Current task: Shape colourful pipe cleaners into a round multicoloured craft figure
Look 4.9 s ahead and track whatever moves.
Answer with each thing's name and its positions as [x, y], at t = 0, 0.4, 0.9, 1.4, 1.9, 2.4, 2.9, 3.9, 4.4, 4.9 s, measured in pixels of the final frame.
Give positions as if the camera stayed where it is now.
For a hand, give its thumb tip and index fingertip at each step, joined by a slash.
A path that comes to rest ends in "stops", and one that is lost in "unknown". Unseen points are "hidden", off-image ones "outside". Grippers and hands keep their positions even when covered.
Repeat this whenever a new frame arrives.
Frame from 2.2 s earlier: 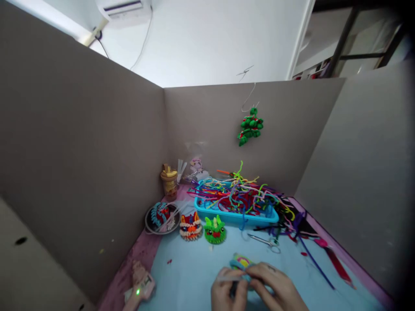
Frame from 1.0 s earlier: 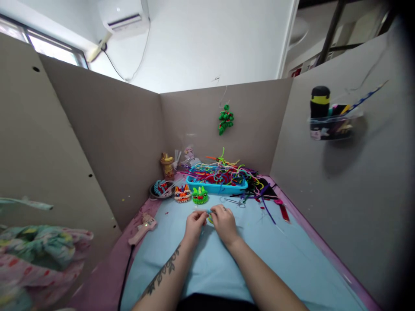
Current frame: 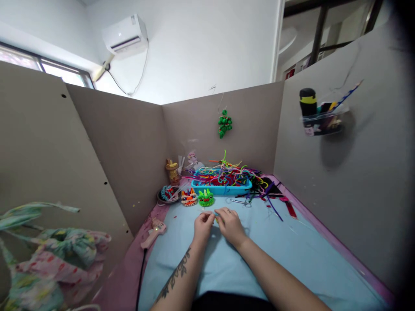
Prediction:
right hand: [218, 217]/[214, 212] [224, 215]/[220, 214] [224, 215]/[220, 213] [224, 216]/[221, 216] [221, 217]/[217, 210] [223, 214]/[219, 214] [225, 216]/[222, 214] [220, 218]/[217, 216] [223, 214]/[220, 214] [227, 217]/[223, 217]

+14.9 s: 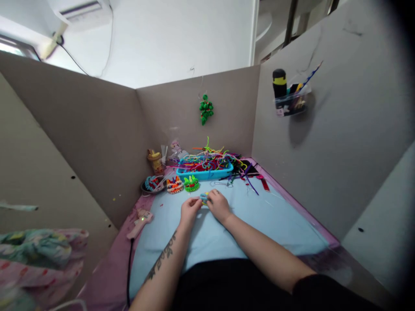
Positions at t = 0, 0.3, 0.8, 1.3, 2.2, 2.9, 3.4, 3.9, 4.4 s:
left hand: [202, 201]/[201, 200] [200, 200]/[200, 202] [198, 200]/[193, 196] [199, 201]/[193, 194] [197, 199]/[191, 194] [197, 199]/[188, 193] [195, 199]/[187, 195] [188, 197]/[181, 196] [193, 197]/[186, 194]

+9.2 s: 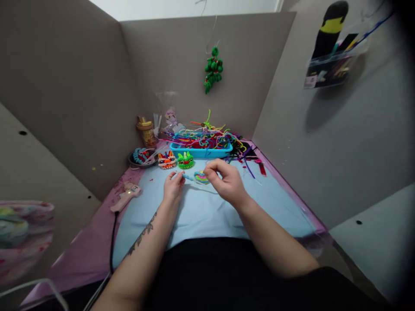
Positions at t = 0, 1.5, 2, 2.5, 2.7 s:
left hand: [182, 173]/[177, 172] [194, 178]/[190, 177] [196, 179]/[191, 177] [190, 177]/[187, 176] [192, 178]/[188, 176]

